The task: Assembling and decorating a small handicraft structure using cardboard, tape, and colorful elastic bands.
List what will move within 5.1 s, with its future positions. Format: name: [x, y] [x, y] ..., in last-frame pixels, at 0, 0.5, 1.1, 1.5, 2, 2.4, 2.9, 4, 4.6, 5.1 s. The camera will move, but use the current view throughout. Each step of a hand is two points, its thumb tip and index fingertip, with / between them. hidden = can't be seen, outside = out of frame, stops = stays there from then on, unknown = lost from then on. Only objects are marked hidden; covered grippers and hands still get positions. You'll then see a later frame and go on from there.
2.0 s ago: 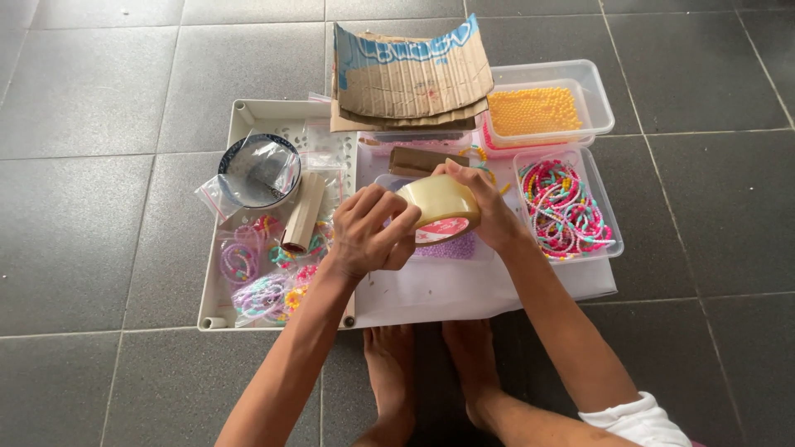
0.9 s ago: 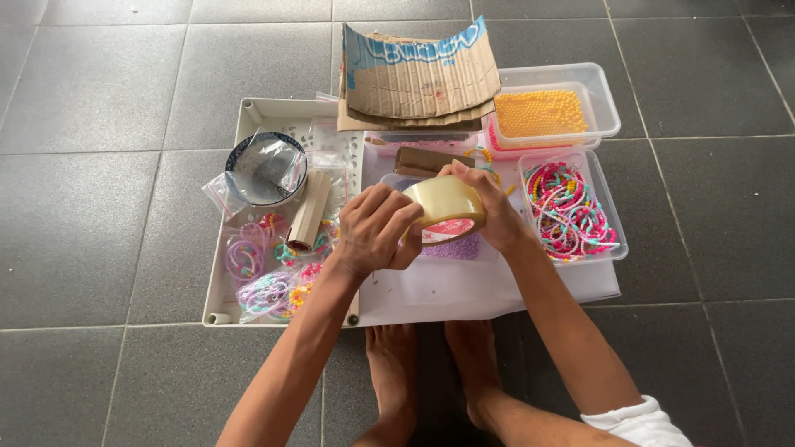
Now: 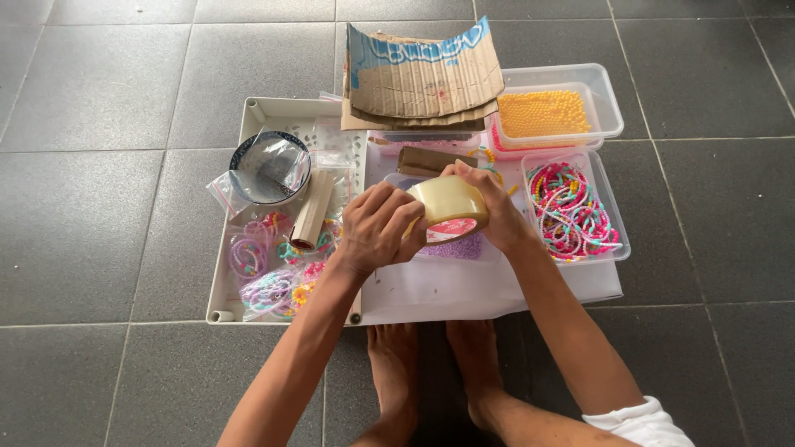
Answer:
roll of clear packing tape: [447, 210] [444, 209] [439, 207] [434, 192] [436, 180] stops
cardboard sheet with large blue lettering: [425, 75] [425, 75] [425, 75] [425, 75] [425, 75] [425, 75] [425, 75] [423, 79] [379, 80] [294, 135]
left hand: [422, 214]/[424, 210] [430, 222]/[419, 206] [415, 215]/[407, 206] [413, 205]/[404, 195] [394, 196]/[402, 189] [381, 193]/[399, 151] [409, 202]/[409, 141] [376, 82]/[342, 93] [307, 41]/[314, 82] [234, 100]/[251, 109]
right hand: [463, 163]/[443, 187] [462, 161]/[443, 188] [462, 188]/[439, 191] [456, 189]/[438, 192] [445, 208]/[452, 159] [454, 189]/[456, 153] [453, 190]/[447, 166] [436, 212]/[451, 175] [435, 210]/[450, 170] [427, 203]/[446, 170]

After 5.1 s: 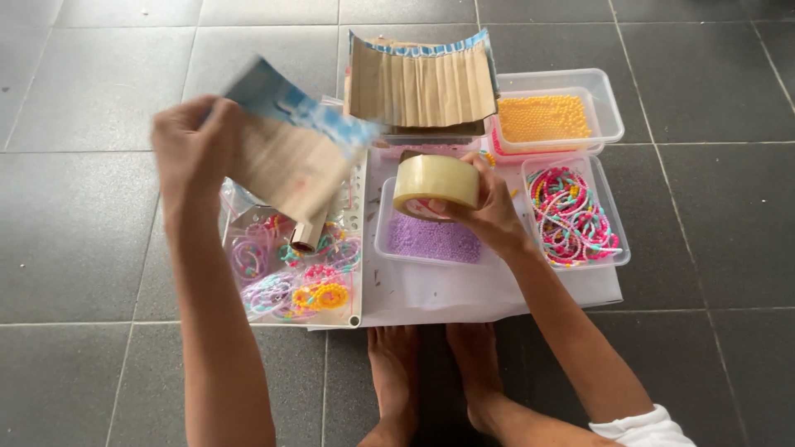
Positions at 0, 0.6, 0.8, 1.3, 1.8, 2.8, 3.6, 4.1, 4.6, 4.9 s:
cardboard sheet with large blue lettering: [292, 143] [371, 236] stops
cardboard sheet with thin blue edge: [422, 84] [422, 84] [422, 84] [422, 84] [436, 88] [431, 60] stops
plain-backed corrugated cardboard sheet: hidden hidden hidden hidden [480, 80] [456, 39] [451, 71] [448, 89] [434, 120] [429, 118]
left hand: [232, 107]/[250, 116] [339, 171]/[333, 163] [350, 134]/[368, 83] [454, 149]/[460, 59] [452, 146]/[438, 55] [436, 55]/[434, 39] unknown

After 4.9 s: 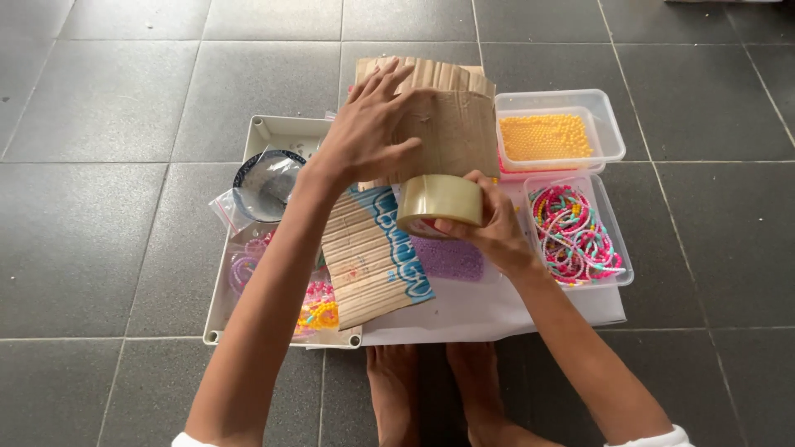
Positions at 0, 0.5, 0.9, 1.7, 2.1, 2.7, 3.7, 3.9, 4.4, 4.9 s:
roll of clear packing tape: [440, 206] [441, 208] [443, 209] [442, 209] [485, 127] [442, 92] [435, 111] stops
cardboard sheet with large blue lettering: [375, 257] [375, 257] [375, 257] [375, 257] [375, 257] [375, 257] [376, 256] [379, 260] [395, 238] [442, 252]
plain-backed corrugated cardboard sheet: [435, 134] [436, 135] [437, 104] [441, 118] [414, 114] [428, 119] [436, 129] stops
left hand: [415, 149]/[431, 92] [388, 198]/[437, 110] [396, 166]/[434, 77] [443, 162]/[429, 94] [432, 160]/[420, 88] [419, 168]/[388, 54] [370, 188]/[350, 180] [366, 204]/[346, 175] [334, 203]/[327, 212] [381, 228]/[361, 239]
right hand: [440, 231]/[453, 194] [442, 235]/[454, 195] [446, 236]/[457, 191] [451, 223]/[455, 182] [495, 147]/[510, 104] [469, 62]/[475, 98] [404, 227]/[424, 224] [393, 269]/[424, 242] [451, 264]/[439, 252] [521, 218]/[497, 200]

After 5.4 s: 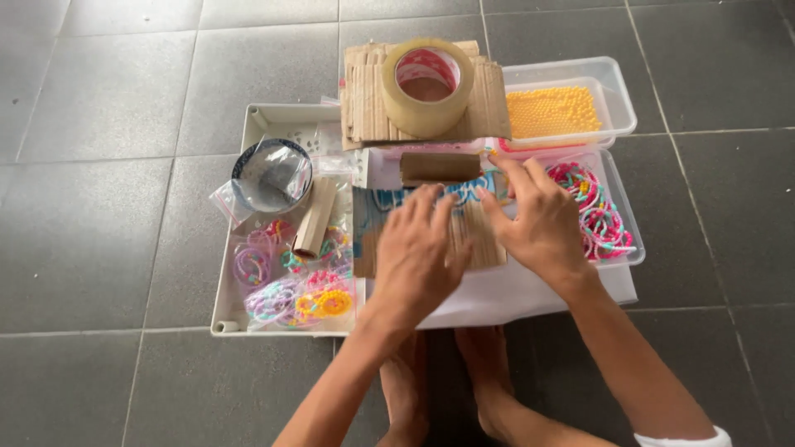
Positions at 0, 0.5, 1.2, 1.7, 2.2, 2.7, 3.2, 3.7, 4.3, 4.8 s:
small bag of turquoise and multicolored bracelets: [308, 258] [308, 258] [308, 258] [308, 258] [308, 258] [308, 258] [308, 258] [302, 256] [302, 237] [315, 222]
thin pink stick: hidden hidden hidden hidden hidden hidden hidden hidden [339, 200] [370, 169]
left hand: [466, 244]/[448, 195] [469, 252]/[460, 204] [452, 255]/[452, 213] [452, 255]/[449, 211] [436, 262]/[435, 215] [441, 272]/[440, 224] [403, 272]/[400, 233] [453, 249]/[452, 191] [456, 261]/[449, 202] [457, 263]/[445, 232]
right hand: [479, 198]/[490, 161] [427, 220]/[434, 202] [435, 212]/[429, 181] [429, 217]/[425, 195] [343, 245]/[346, 235] [346, 241]/[351, 219] [350, 242]/[352, 218] [351, 248]/[346, 235] [344, 238]/[340, 216] [349, 211]/[336, 194]

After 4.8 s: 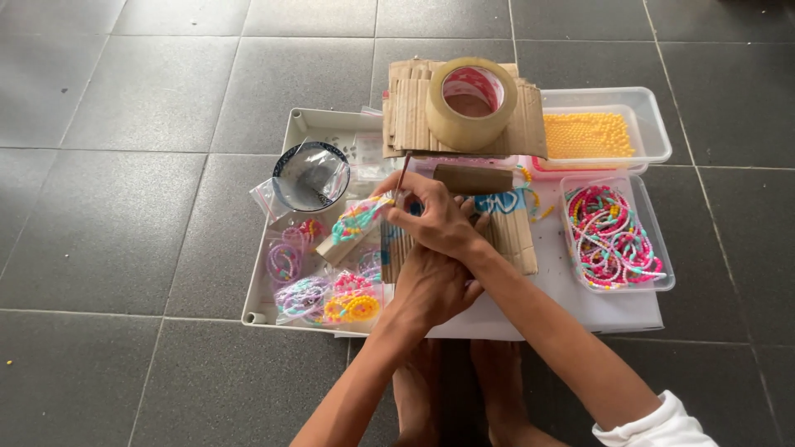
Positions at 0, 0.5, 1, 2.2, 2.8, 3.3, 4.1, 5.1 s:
small bag of turquoise and multicolored bracelets: [360, 219] [389, 222] [388, 229] [475, 215] [458, 213] [466, 209] [467, 199] [466, 205]
thin pink stick: [402, 174] [367, 177] [349, 241] stops
left hand: [484, 270]/[474, 240] [487, 273]/[480, 217] [478, 275]/[477, 237] [488, 247]/[466, 236] [458, 209]/[445, 217] [463, 225]/[453, 213] [459, 225]/[453, 212] [463, 235]/[457, 232]
right hand: [382, 212]/[371, 195] [391, 204]/[390, 154] [379, 211]/[374, 199] [481, 198]/[482, 194] [459, 239]/[466, 191] [467, 232]/[481, 195] [470, 235]/[468, 219] [474, 229]/[473, 213]

